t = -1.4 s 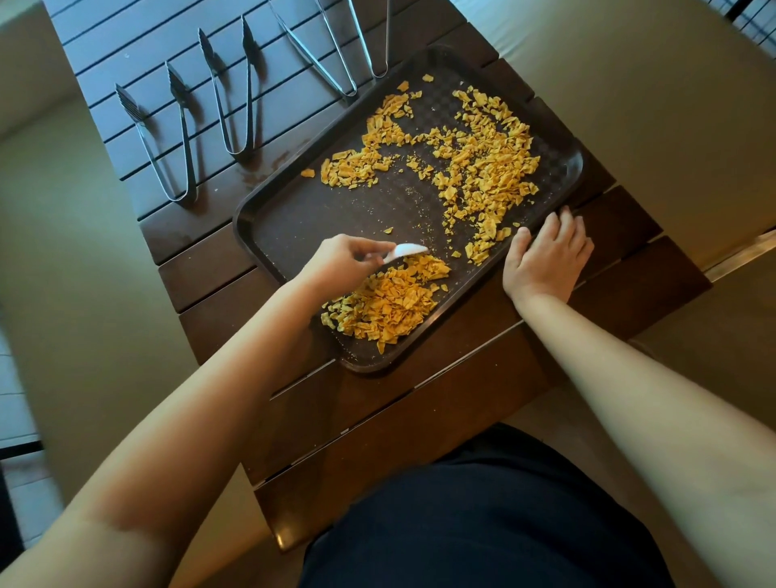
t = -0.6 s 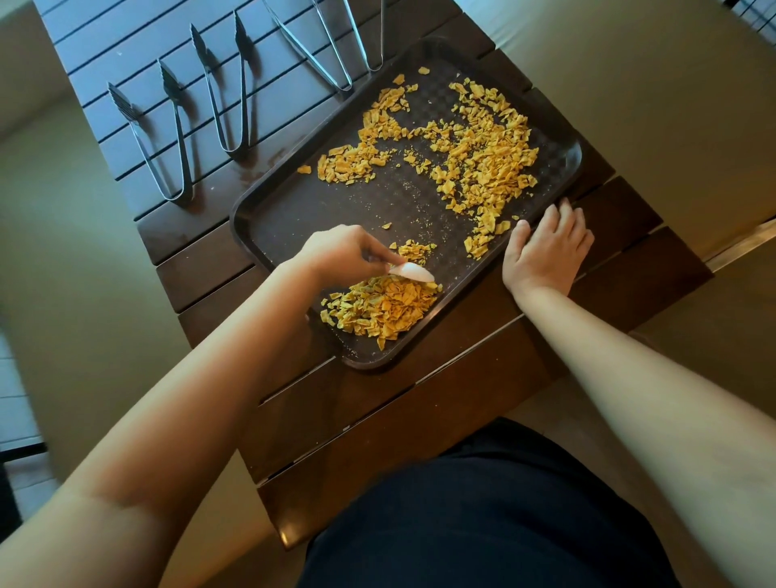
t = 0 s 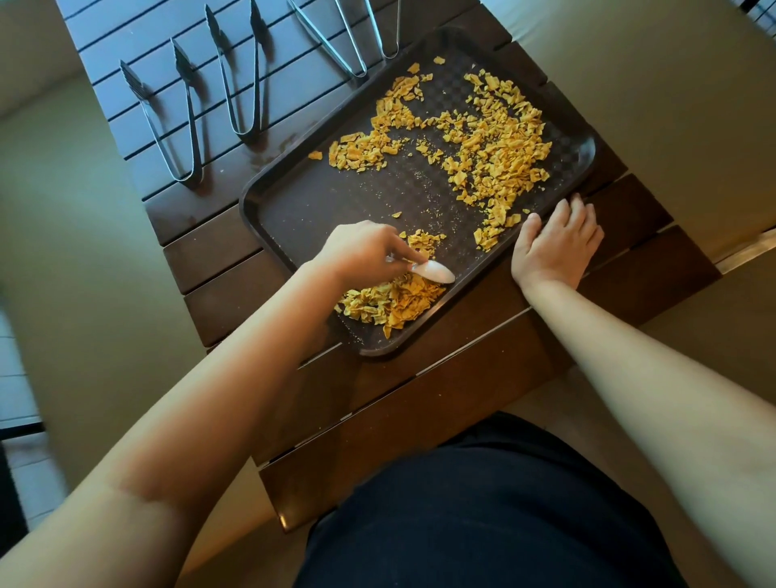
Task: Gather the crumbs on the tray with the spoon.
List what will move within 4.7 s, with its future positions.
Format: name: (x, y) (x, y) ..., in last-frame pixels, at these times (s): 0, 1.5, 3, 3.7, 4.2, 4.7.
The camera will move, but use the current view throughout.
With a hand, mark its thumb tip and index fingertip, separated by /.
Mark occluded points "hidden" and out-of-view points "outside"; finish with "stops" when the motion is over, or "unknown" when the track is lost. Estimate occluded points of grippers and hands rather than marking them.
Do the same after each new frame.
white plastic spoon: (429, 270) (433, 250) (402, 141) (431, 175) (438, 192) (457, 202)
left hand: (410, 260)/(425, 252) (414, 242)/(428, 234) (386, 152)/(395, 142) (407, 180)/(418, 168) (411, 203)/(425, 192) (433, 203)/(446, 193)

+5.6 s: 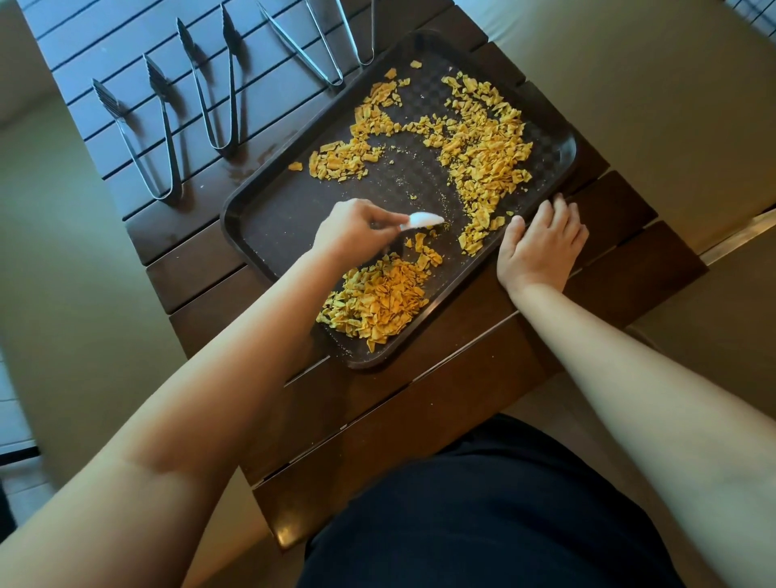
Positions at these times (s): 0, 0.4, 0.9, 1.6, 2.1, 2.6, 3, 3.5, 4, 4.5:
white plastic spoon: (420, 221) (415, 211) (412, 228) (414, 261) (403, 253) (412, 244) (412, 278) (398, 257) (480, 202) (444, 218)
left hand: (400, 226)/(406, 217) (396, 218)/(405, 206) (392, 231)/(402, 223) (394, 258)/(406, 250) (383, 255)/(392, 246) (395, 247)/(403, 238) (395, 276)/(401, 271) (380, 260)/(386, 251) (458, 202)/(468, 194) (427, 217)/(434, 209)

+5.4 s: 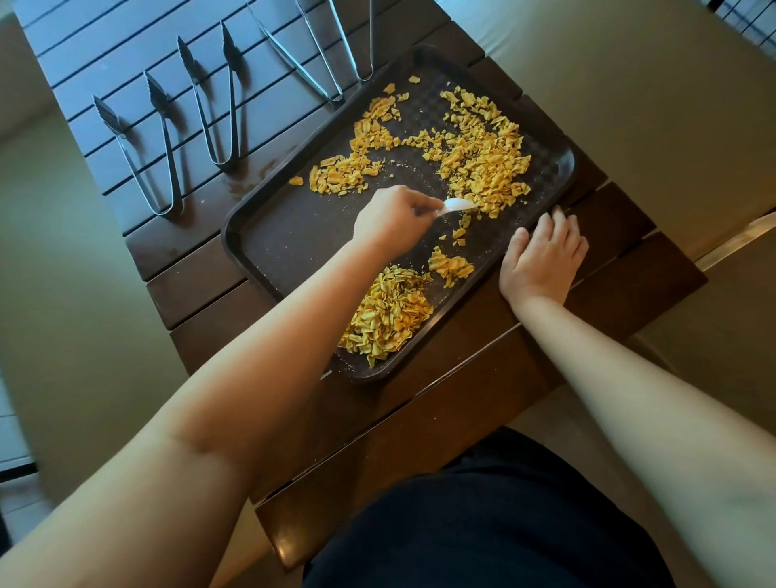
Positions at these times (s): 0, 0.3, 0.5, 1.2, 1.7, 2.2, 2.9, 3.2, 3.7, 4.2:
white plastic spoon: (453, 206) (443, 250) (434, 221) (461, 213) (428, 261) (434, 267) (425, 281) (425, 227) (445, 243) (443, 267)
left hand: (438, 209)/(445, 203) (422, 247)/(431, 240) (413, 223)/(421, 214) (442, 219)/(450, 211) (410, 256)/(419, 249) (415, 262)/(423, 254) (404, 279)/(415, 273) (408, 236)/(414, 226) (425, 244)/(433, 237) (419, 262)/(430, 259)

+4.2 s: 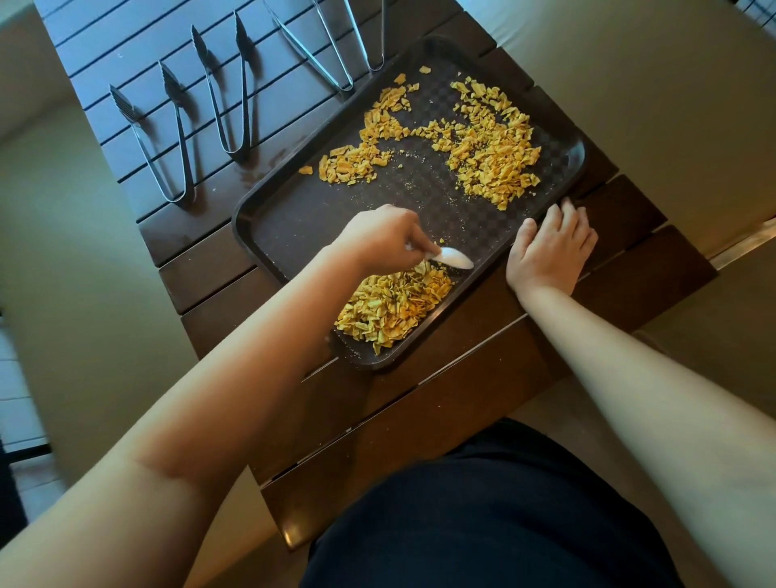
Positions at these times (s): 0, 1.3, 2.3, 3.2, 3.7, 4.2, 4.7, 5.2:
white plastic spoon: (450, 257) (421, 273) (376, 206) (369, 183) (349, 197) (367, 213) (400, 233) (384, 243)
left hand: (426, 251)/(437, 249) (397, 273)/(408, 264) (353, 219)/(359, 207) (357, 202)/(363, 190) (334, 212)/(337, 198) (339, 225)/(344, 208) (379, 241)/(387, 230) (363, 255)/(370, 244)

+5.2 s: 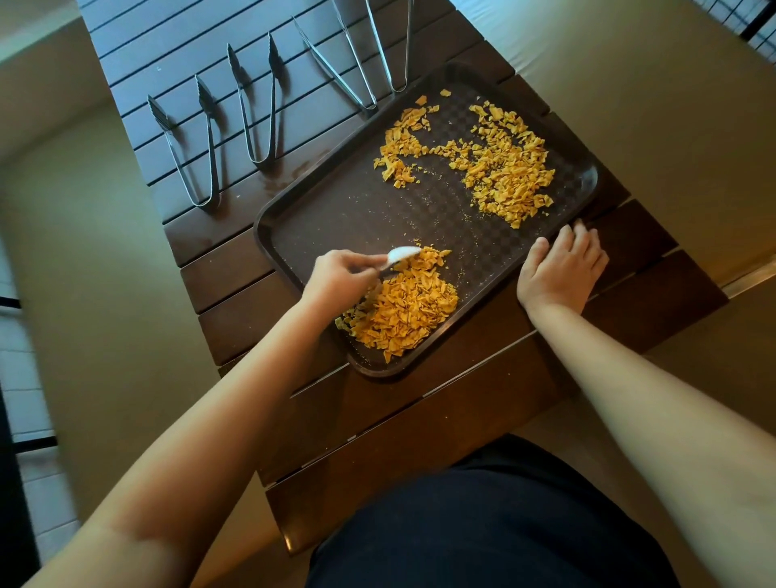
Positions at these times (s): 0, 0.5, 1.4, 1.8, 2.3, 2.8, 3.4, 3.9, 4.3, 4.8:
white plastic spoon: (399, 255) (413, 258) (401, 245) (407, 273) (419, 268) (359, 168) (415, 221) (400, 200) (403, 184) (414, 231)
left hand: (378, 264)/(385, 254) (391, 266)/(400, 257) (379, 255)/(384, 245) (385, 271)/(391, 262) (398, 267)/(408, 261) (346, 185)/(348, 161) (385, 223)/(403, 208) (379, 215)/(389, 198) (378, 198)/(391, 180) (381, 235)/(395, 220)

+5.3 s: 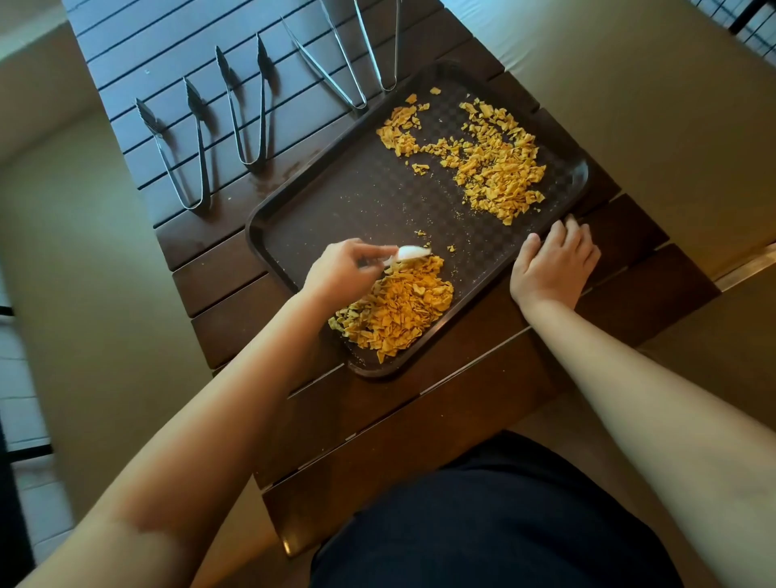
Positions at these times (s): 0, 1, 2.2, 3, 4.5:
white plastic spoon: (407, 253) (415, 267) (395, 262) (423, 178) (450, 239)
left hand: (380, 256)/(395, 242) (387, 272)/(404, 257) (367, 265)/(381, 253) (408, 181)/(413, 169) (428, 230)/(444, 216)
right hand: (537, 233)/(560, 224) (538, 234)/(561, 223) (537, 234)/(559, 224) (549, 215)/(590, 198) (549, 215)/(582, 204)

